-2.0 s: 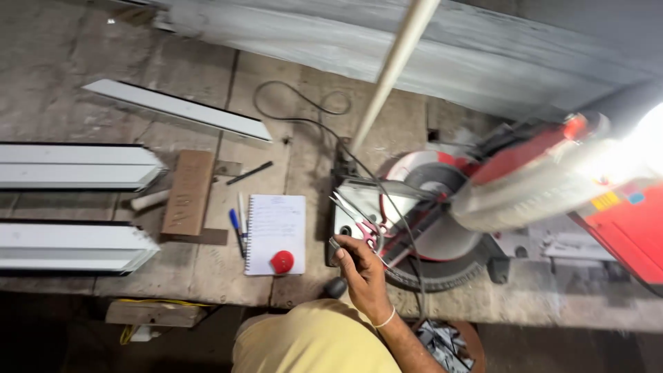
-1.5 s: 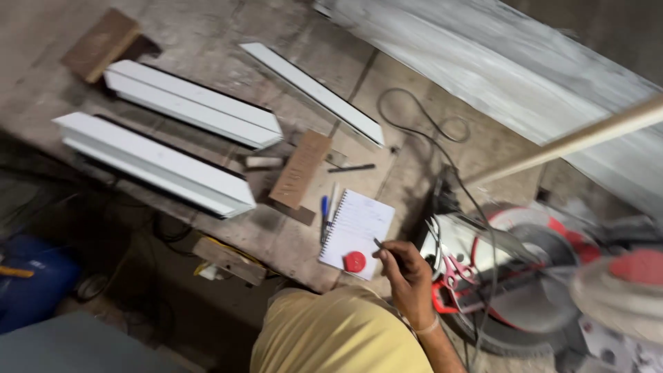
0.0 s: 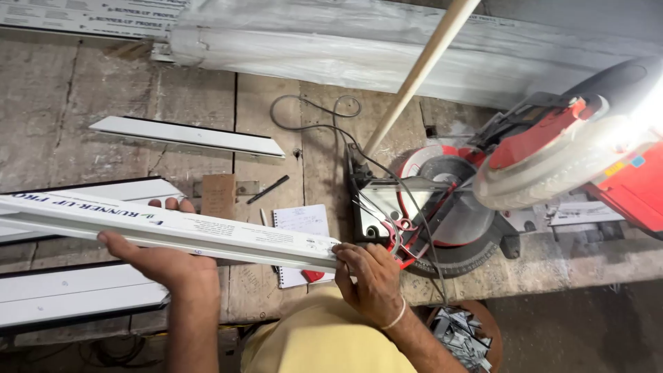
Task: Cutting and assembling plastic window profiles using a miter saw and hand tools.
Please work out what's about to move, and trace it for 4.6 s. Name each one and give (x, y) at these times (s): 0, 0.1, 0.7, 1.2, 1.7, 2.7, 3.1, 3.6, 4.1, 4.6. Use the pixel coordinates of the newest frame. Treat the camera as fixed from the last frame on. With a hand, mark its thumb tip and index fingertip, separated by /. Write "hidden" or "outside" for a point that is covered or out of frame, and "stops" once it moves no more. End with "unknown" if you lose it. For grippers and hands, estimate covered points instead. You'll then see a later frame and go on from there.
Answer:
white mitered window profile: (161, 226) (168, 226) (162, 213) (154, 204) (155, 200) (148, 197) (147, 195) (201, 156) (257, 141) (260, 157)
left hand: (108, 244)/(138, 210) (129, 242)/(171, 205) (230, 217)/(229, 204) (228, 221)/(232, 199) (231, 221)/(234, 198) (235, 220)/(234, 193) (239, 221)/(238, 195) (305, 227)/(298, 199) (326, 266)/(311, 252) (286, 226)/(283, 227)
right hand: (342, 260)/(342, 253) (345, 252)/(345, 246) (359, 284)/(356, 281) (351, 282)/(348, 279) (352, 281)/(348, 279) (346, 306)/(352, 272) (346, 302)/(349, 272) (345, 254)/(327, 232) (320, 213)/(314, 222) (326, 228)/(318, 236)

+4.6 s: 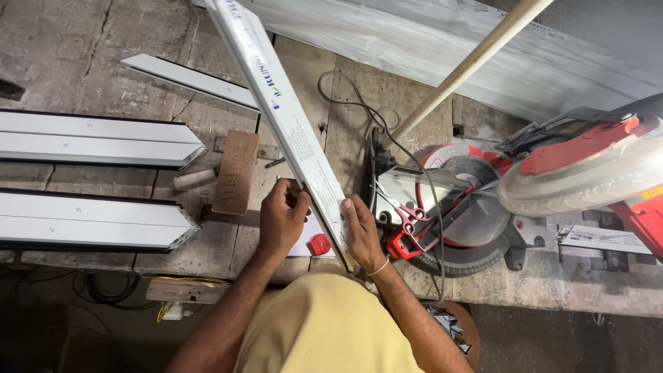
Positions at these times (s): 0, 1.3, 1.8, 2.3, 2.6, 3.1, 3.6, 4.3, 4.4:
white mitered window profile: (288, 122) (289, 134) (280, 125) (284, 154) (285, 162) (275, 181) (283, 189) stops
long grey sealing strip: (417, 166) (413, 159) (417, 164) (409, 157) (407, 155) (413, 160) (431, 186) stops
left hand: (307, 193)/(303, 193) (330, 233)/(321, 221) (310, 201)/(311, 206) (276, 167)/(281, 175) (263, 156)/(268, 166) (262, 189)/(269, 188) (279, 208)/(284, 212) (312, 237)/(306, 222) (323, 239)/(321, 220)
right hand: (346, 203)/(335, 209) (349, 202)/(341, 210) (349, 201)/(345, 213) (356, 214)/(348, 220) (358, 219)/(350, 224) (353, 200)/(354, 204) (395, 212)/(394, 216) (415, 244)/(417, 240) (423, 238)/(429, 228)

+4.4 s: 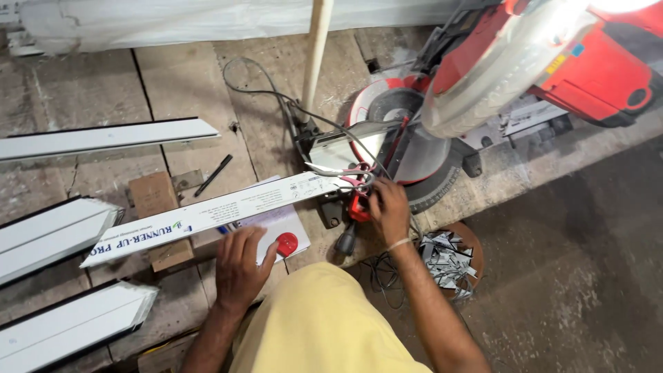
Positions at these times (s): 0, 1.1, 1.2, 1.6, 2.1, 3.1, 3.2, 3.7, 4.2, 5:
white mitered window profile: (218, 214) (205, 210) (206, 210) (206, 213) (211, 212) (206, 208) (206, 208) (207, 208) (207, 208) (205, 203)
pink-handled scissors: (347, 174) (362, 268) (361, 253) (348, 213) (349, 213) (293, 222) stops
long grey sealing strip: (357, 142) (357, 142) (357, 142) (357, 142) (357, 142) (350, 138) (349, 138) (351, 138) (349, 140) (344, 135)
left hand: (275, 246)/(262, 229) (283, 202)/(268, 173) (283, 202)/(267, 173) (283, 207)/(268, 176) (283, 209)/(268, 175) (240, 217)/(232, 182) (240, 218)/(233, 183) (240, 218)/(232, 181) (242, 219)/(235, 182) (237, 215)/(226, 177)
right hand: (374, 193)/(376, 181) (364, 285)/(358, 271) (360, 269)/(355, 258) (352, 230)/(350, 228) (353, 229)/(350, 225) (302, 210)/(298, 211) (310, 189)/(297, 200) (308, 181)/(299, 188) (303, 189)/(299, 193) (314, 187)/(300, 192)

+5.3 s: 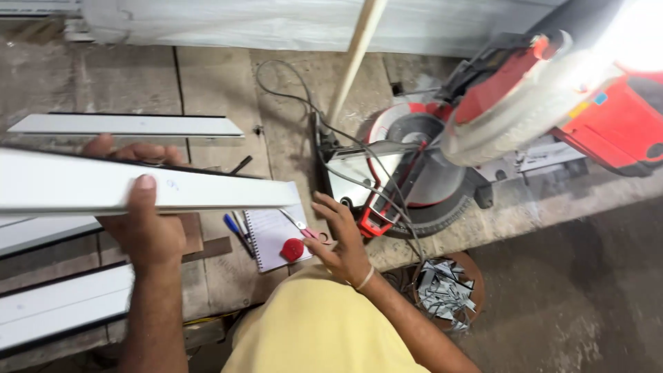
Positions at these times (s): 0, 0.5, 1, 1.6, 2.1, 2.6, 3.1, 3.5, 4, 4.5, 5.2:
white mitered window profile: (129, 186) (236, 203) (237, 202) (235, 204) (221, 203) (219, 204) (224, 203) stops
long grey sealing strip: (373, 157) (385, 176) (387, 171) (391, 172) (379, 166) stops
left hand: (171, 180)/(135, 139) (231, 200)/(237, 194) (295, 237)/(298, 231) (291, 216)/(285, 182) (277, 218)/(278, 188) stops
right hand: (305, 240)/(314, 203) (383, 211)/(386, 202) (397, 211)/(394, 207) (419, 199)/(415, 186) (372, 213)/(370, 205) (368, 202)/(371, 203) (369, 196)/(369, 203) stops

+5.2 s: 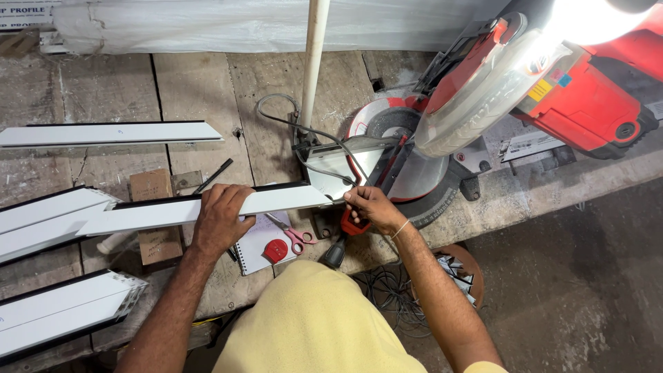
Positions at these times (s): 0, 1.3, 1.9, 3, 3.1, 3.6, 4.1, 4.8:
white mitered window profile: (204, 208) (203, 209) (205, 207) (212, 196) (213, 198) (216, 198) (218, 199) (211, 217)
left hand: (254, 222)/(251, 192) (251, 221)/(249, 191) (251, 221)/(248, 190) (266, 205)/(261, 173) (267, 205)/(262, 173) (269, 206)/(263, 173) (266, 208)/(263, 175) (256, 218)/(262, 202)
right hand: (347, 195)/(348, 202) (347, 204)/(346, 199) (331, 207)/(328, 197) (314, 211)/(315, 188) (310, 210)/(313, 183) (296, 215)/(296, 200) (271, 233)/(265, 217) (319, 179)/(329, 171)

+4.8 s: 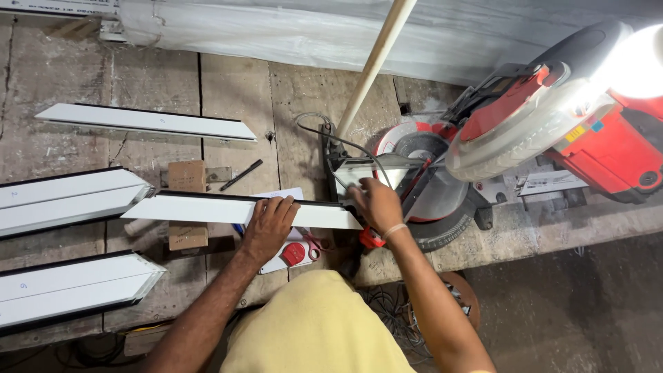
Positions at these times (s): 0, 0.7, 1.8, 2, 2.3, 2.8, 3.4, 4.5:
white mitered window profile: (245, 211) (243, 209) (248, 196) (252, 196) (251, 198) (251, 199) (255, 198) (239, 199)
long grey sealing strip: (379, 168) (390, 207) (383, 218) (379, 217) (382, 215) (380, 215) (385, 219) (394, 229)
left hand: (286, 218)/(294, 203) (289, 225)/(293, 202) (290, 211)/(290, 182) (291, 210)/(290, 184) stops
right hand: (351, 188)/(360, 182) (356, 142)/(354, 136) (334, 222)/(339, 199) (304, 231)/(303, 206) (304, 230)/(299, 211) (312, 221)/(317, 208) (328, 223)/(332, 199) (310, 251)/(314, 243)

